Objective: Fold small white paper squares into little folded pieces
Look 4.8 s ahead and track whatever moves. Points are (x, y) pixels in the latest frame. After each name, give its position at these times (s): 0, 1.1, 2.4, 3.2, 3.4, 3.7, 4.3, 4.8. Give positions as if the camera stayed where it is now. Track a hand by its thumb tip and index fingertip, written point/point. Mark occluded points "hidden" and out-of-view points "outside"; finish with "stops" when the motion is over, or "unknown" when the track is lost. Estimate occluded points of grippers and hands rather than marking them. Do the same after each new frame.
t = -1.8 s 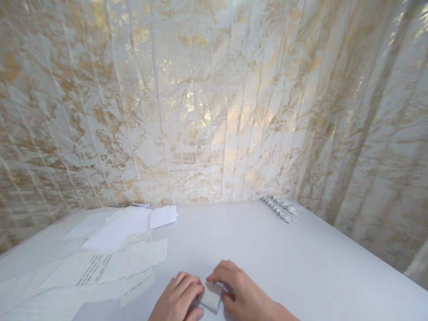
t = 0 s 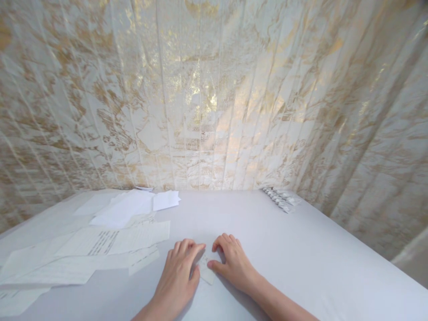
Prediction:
small folded white paper: (207, 268) (208, 272) (206, 259) (205, 261) (206, 260) (207, 260) (205, 262) (205, 253)
left hand: (191, 269)/(206, 250) (199, 280)/(204, 274) (197, 260)/(198, 269) (196, 261)/(200, 268) (194, 262)/(199, 266) (192, 262)/(197, 266) (199, 269)/(204, 265) (199, 262)/(203, 259)
right hand: (213, 262)/(213, 254) (222, 270)/(212, 272) (215, 257)/(214, 261) (216, 260)/(214, 262) (220, 261)/(214, 259) (224, 264)/(207, 259) (218, 269)/(205, 263) (216, 258)/(206, 258)

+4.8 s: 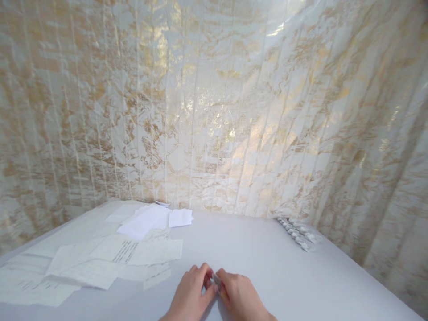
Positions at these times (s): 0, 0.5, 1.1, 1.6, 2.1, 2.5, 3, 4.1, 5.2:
small folded white paper: (215, 281) (218, 285) (216, 293) (218, 294) (220, 290) (213, 288) (214, 301) (215, 295) (217, 287)
left hand: (208, 290)/(212, 287) (214, 281)/(212, 284) (216, 301)/(214, 284) (222, 296)/(215, 305) (207, 304)/(218, 291) (206, 296)/(211, 292) (206, 285)/(209, 295) (208, 287)/(212, 290) (211, 285)/(212, 293)
right hand: (225, 289)/(215, 287) (221, 281)/(215, 287) (220, 285)/(218, 292) (221, 282)/(222, 292) (222, 275)/(221, 282) (227, 302)/(216, 291) (221, 287)/(218, 295) (221, 303)/(219, 291) (223, 284)/(223, 290)

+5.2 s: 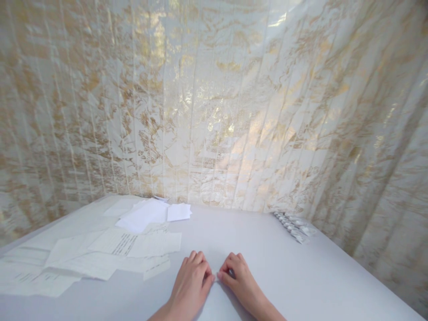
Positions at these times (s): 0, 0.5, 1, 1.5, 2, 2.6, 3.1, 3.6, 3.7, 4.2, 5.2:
small folded white paper: (215, 276) (216, 277) (214, 275) (214, 280) (216, 267) (221, 265) (217, 266) (217, 263) (217, 262) (215, 268) (214, 268)
left hand: (210, 275)/(211, 282) (207, 274)/(211, 278) (205, 283)/(215, 276) (206, 293)/(214, 283) (209, 258)/(207, 269) (213, 265)/(210, 266) (216, 267)/(215, 281) (212, 260)/(216, 268) (212, 261)/(215, 267) (208, 271)/(211, 270) (199, 273)/(207, 266)
right hand: (221, 274)/(221, 280) (225, 276)/(220, 273) (224, 278)/(217, 273) (222, 282)/(217, 282) (225, 262)/(227, 270) (217, 271)/(225, 276) (217, 268)/(219, 281) (223, 259)/(218, 268) (222, 261)/(219, 266) (226, 274)/(217, 259) (226, 274)/(218, 257)

